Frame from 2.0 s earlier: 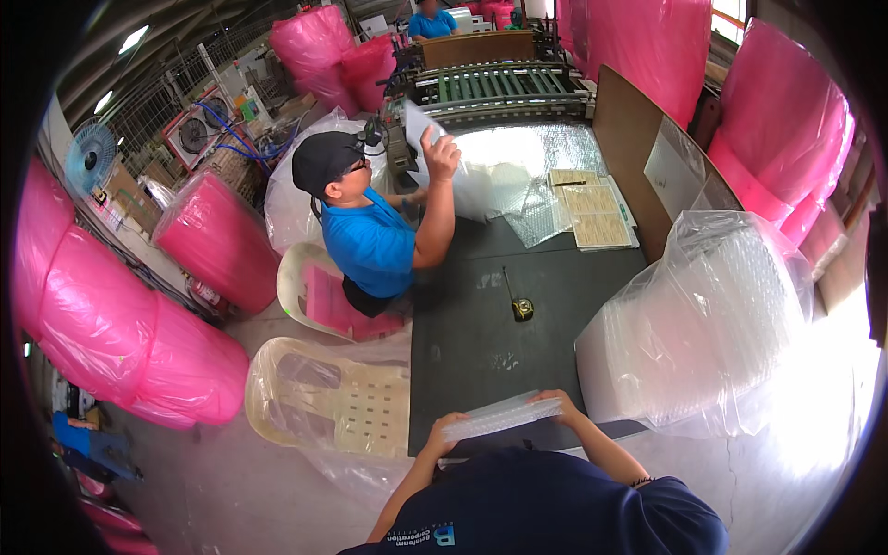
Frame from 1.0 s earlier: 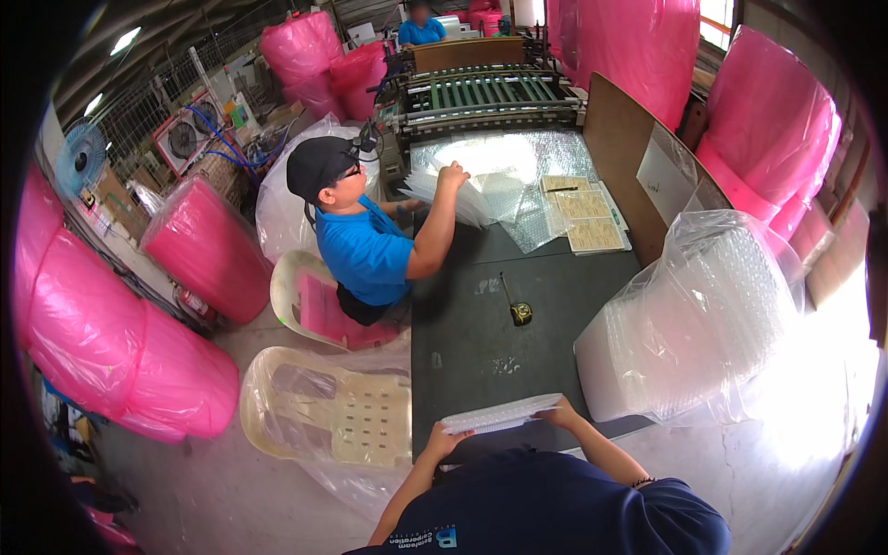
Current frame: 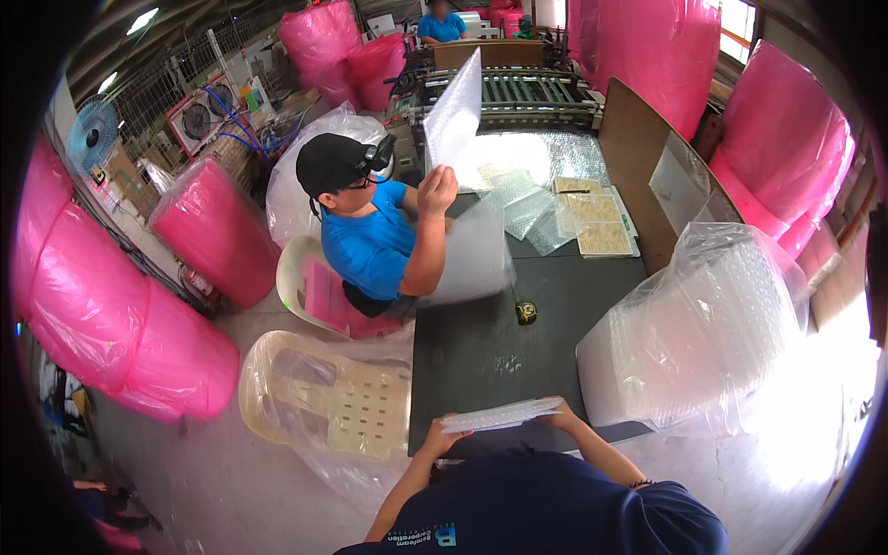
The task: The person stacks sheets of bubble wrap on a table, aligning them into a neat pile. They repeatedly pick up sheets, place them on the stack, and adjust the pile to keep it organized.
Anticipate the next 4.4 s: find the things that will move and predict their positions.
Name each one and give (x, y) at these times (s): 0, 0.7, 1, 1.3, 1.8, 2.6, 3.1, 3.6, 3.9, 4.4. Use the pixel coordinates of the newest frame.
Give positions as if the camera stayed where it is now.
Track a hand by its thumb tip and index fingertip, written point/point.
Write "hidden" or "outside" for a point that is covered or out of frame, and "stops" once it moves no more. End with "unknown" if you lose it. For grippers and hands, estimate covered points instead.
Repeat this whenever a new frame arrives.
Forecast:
thick stack of bubble wrap sheets: (501, 415) (453, 437) (450, 428) (457, 428) (459, 422) (461, 426) (459, 427) (459, 424) stops
square bubble wrap sheet: hidden (532, 357) (536, 368) (480, 387) hidden hidden hidden hidden hidden hidden
square bubble wrap sheet: hidden (498, 326) (498, 326) (498, 326) (510, 347) (483, 335) (469, 313) (503, 329) (462, 405) hidden
left hand: (471, 433)/(464, 423) (436, 457)/(433, 453) (425, 444)/(412, 433) (420, 433)/(428, 427) (437, 443)/(422, 428) (442, 439)/(429, 428) (433, 440)/(426, 431) (432, 428)/(434, 422) (430, 429)/(432, 424) (441, 432)/(429, 422)
right hand: (531, 419)/(530, 411) (524, 354)/(537, 328) (503, 366)/(526, 343) (505, 380)/(500, 373) (538, 342)/(546, 322) (487, 333)/(483, 316) (500, 370)/(503, 352) (545, 337)/(542, 325) (486, 393)/(483, 381) (483, 330)/(461, 293)

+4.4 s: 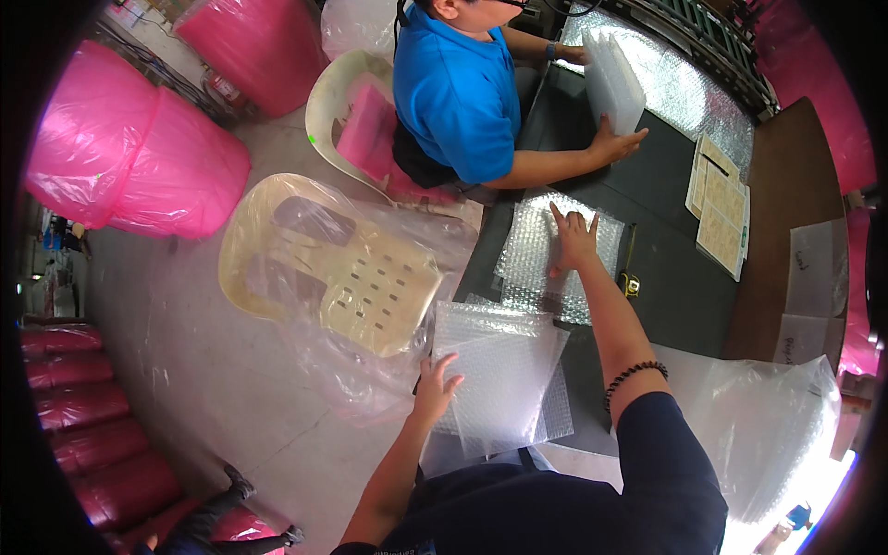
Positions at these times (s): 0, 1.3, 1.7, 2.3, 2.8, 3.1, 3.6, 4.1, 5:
thick stack of bubble wrap sheets: (494, 375) (535, 382) (508, 373) (501, 373) (547, 375) (550, 395) (562, 387) (563, 384) (573, 368)
square bubble wrap sheet: (558, 257) (558, 257) (569, 249) (507, 372) hidden hidden hidden hidden hidden
left hand: (460, 376)/(451, 357) (479, 393)/(475, 367) (473, 382)/(451, 338) (460, 364)/(457, 344) (491, 410)/(488, 366) (505, 377)/(512, 352) (499, 360)/(509, 347) (500, 348)/(513, 347) (510, 356)/(518, 341)
right hand: (560, 268)/(556, 209) (595, 319)/(597, 288) (573, 304)/(574, 295) (539, 380)/(537, 375) (572, 418)/(592, 368) (595, 391)/(603, 369) (614, 434)/(641, 420) (568, 426)/(589, 401) (543, 418)/(584, 379)

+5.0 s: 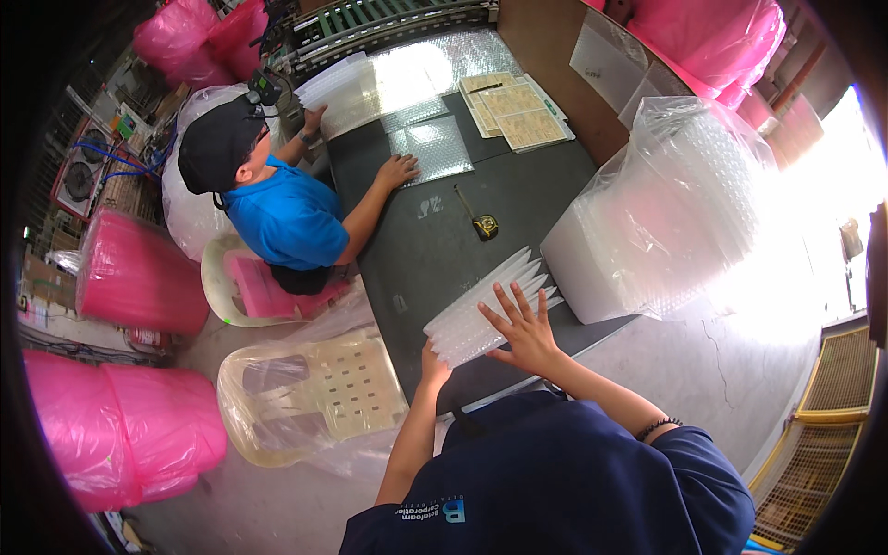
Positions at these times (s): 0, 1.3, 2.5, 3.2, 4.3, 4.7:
thick stack of bubble wrap sheets: (488, 309) (470, 360) (452, 371) (448, 363) (457, 368) (447, 381)
square bubble wrap sheet: hidden hidden hidden hidden (443, 262) (440, 285)
left hand: (453, 343)/(450, 329) (448, 418)/(441, 400) (443, 406)/(431, 394) (438, 406)/(426, 394) (449, 416)/(433, 404) (440, 412)/(425, 406)
right hand: (491, 355)/(481, 306) (489, 353)/(468, 340) (477, 363)/(455, 352) (473, 356)/(448, 345) (458, 301)/(449, 278) (451, 276)/(436, 244)

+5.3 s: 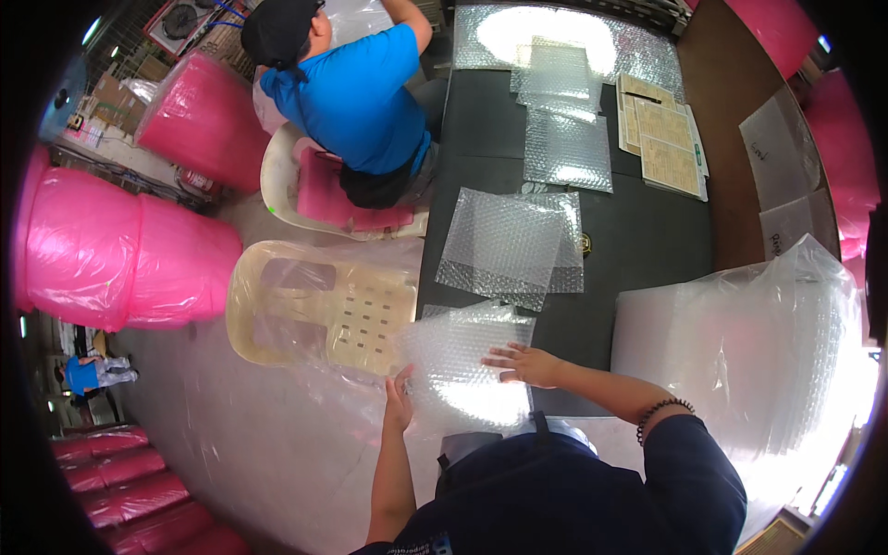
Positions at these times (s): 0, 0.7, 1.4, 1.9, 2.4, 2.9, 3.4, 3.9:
thick stack of bubble wrap sheets: (463, 369) (467, 369) (469, 374) (450, 373) (430, 360) (462, 369) (451, 359) (449, 359)
thin stack of bubble wrap sheets: (527, 244) (527, 244) (531, 261) (568, 360) stops
square bubble wrap sheet: (499, 250) (507, 179) hidden hidden hidden hidden hidden hidden
left hand: (411, 381)/(410, 365) (440, 394)/(416, 371) (438, 396)/(409, 371) (413, 387)/(390, 358) (385, 390)/(372, 360) (415, 337)/(423, 329) (428, 351)/(426, 335) (432, 365)/(425, 336)
right hand: (509, 376)/(499, 372) (559, 205)/(545, 182) (563, 279)/(572, 276) (522, 407)/(527, 417) (467, 411)/(513, 356) (525, 406)/(539, 353) (504, 405)/(537, 331) (499, 384)/(520, 323)

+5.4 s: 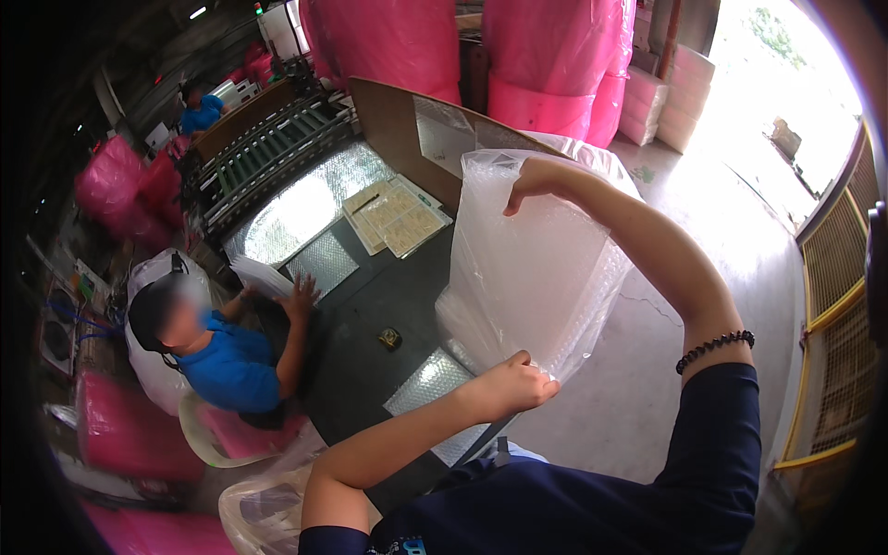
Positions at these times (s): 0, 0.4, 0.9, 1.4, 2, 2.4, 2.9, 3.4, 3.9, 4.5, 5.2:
thick stack of bubble wrap sheets: (534, 271) (535, 255) (507, 311) (498, 312) (475, 345) (487, 328) (515, 296) (537, 268) stops
thin stack of bubble wrap sheets: (441, 404) (441, 404) (441, 404) (441, 404) (441, 404) (441, 404) (441, 404) (441, 404) (443, 403) (450, 419) (428, 420)
large clear plastic bag of sheets: (534, 271) (537, 259) (524, 258) (540, 256) (540, 256) (540, 256) (544, 252) (547, 247) (539, 257) stops
left hand: (529, 392)/(543, 387) (524, 397)/(538, 391) (434, 331)/(435, 327) (459, 345)/(439, 317) (454, 330)/(395, 313) (463, 329)/(405, 302) (484, 375)/(463, 355) (448, 345)/(461, 336) (408, 430)/(394, 433) (444, 446)/(435, 444) (413, 455)/(396, 443)
right hand: (511, 214)/(523, 192) (511, 210)/(527, 185) (521, 319)/(516, 268) (517, 269)/(523, 248) (504, 321)/(488, 278) (530, 265)/(524, 218) (496, 354)/(475, 333) (497, 313)/(482, 288) (446, 411)/(445, 385) (472, 417)/(479, 378) (453, 412)/(442, 397)

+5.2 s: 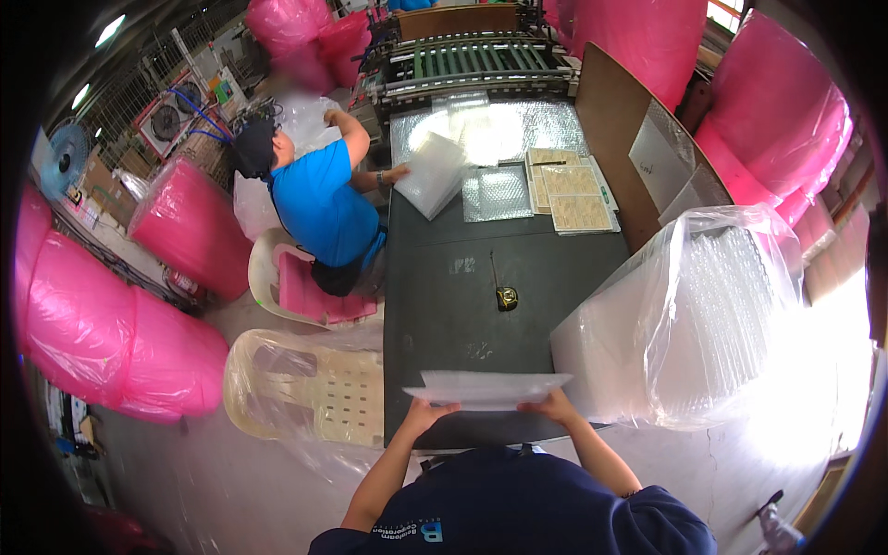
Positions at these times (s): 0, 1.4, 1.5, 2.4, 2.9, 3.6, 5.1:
thin stack of bubble wrap sheets: (488, 390) (461, 409) (454, 410) (461, 411) (475, 406) (494, 406) (416, 407)
left hand: (456, 413)/(449, 391) (444, 420)/(445, 396) (421, 411)/(425, 390) (579, 536)/(604, 540) (432, 487)/(468, 471) (447, 419)/(449, 381) (392, 427)/(388, 419)
right hand: (522, 402)/(523, 382) (496, 412)/(488, 397) (489, 413)/(482, 401) (489, 422)/(489, 411) (492, 417)/(488, 412) (516, 410)/(511, 403) (486, 351)/(501, 332)

